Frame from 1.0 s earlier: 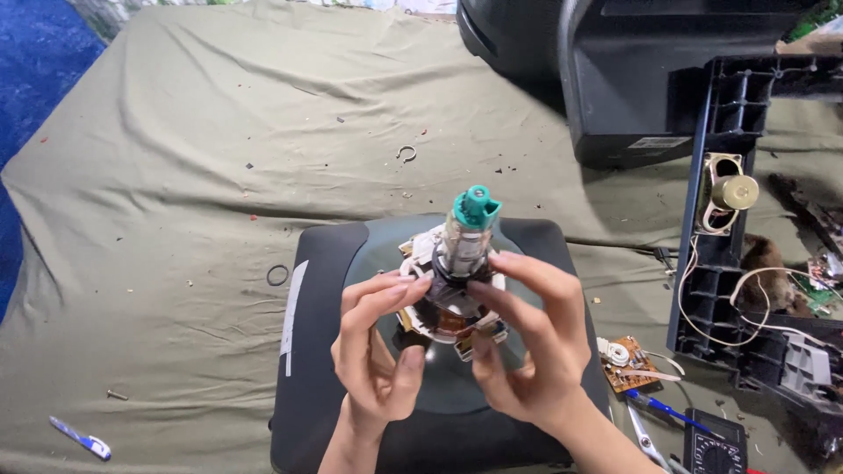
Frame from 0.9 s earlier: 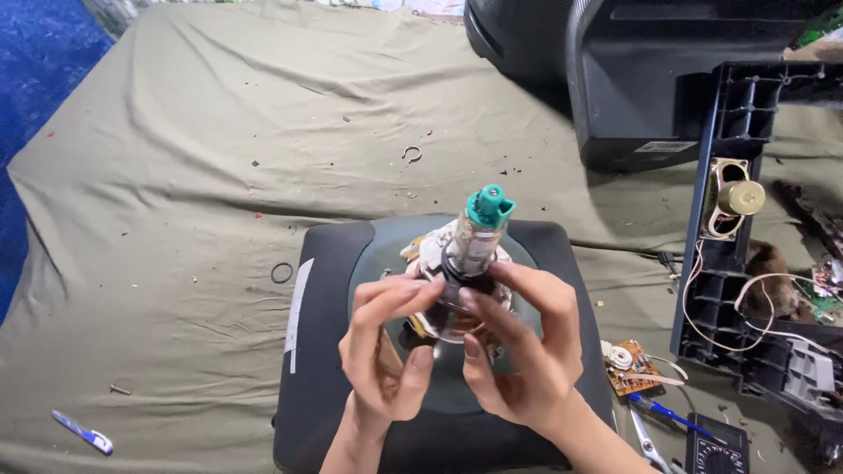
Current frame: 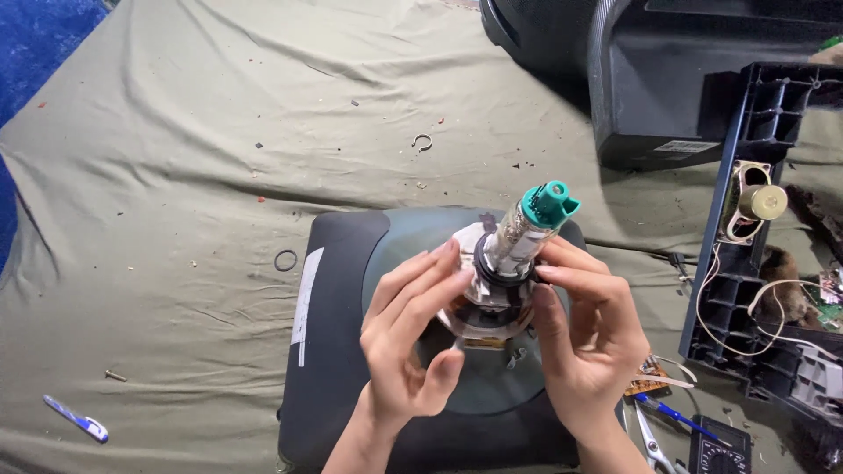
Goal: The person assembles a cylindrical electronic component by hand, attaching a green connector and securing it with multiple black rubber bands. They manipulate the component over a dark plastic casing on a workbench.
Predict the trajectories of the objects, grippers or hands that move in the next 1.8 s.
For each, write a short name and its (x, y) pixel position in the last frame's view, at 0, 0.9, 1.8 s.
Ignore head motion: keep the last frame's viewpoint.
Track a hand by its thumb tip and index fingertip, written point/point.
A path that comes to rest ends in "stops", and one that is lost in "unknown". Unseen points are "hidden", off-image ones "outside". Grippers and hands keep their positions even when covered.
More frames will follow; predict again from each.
left hand: (456, 354)/(470, 276) (488, 331)/(478, 255) (497, 313)/(488, 281)

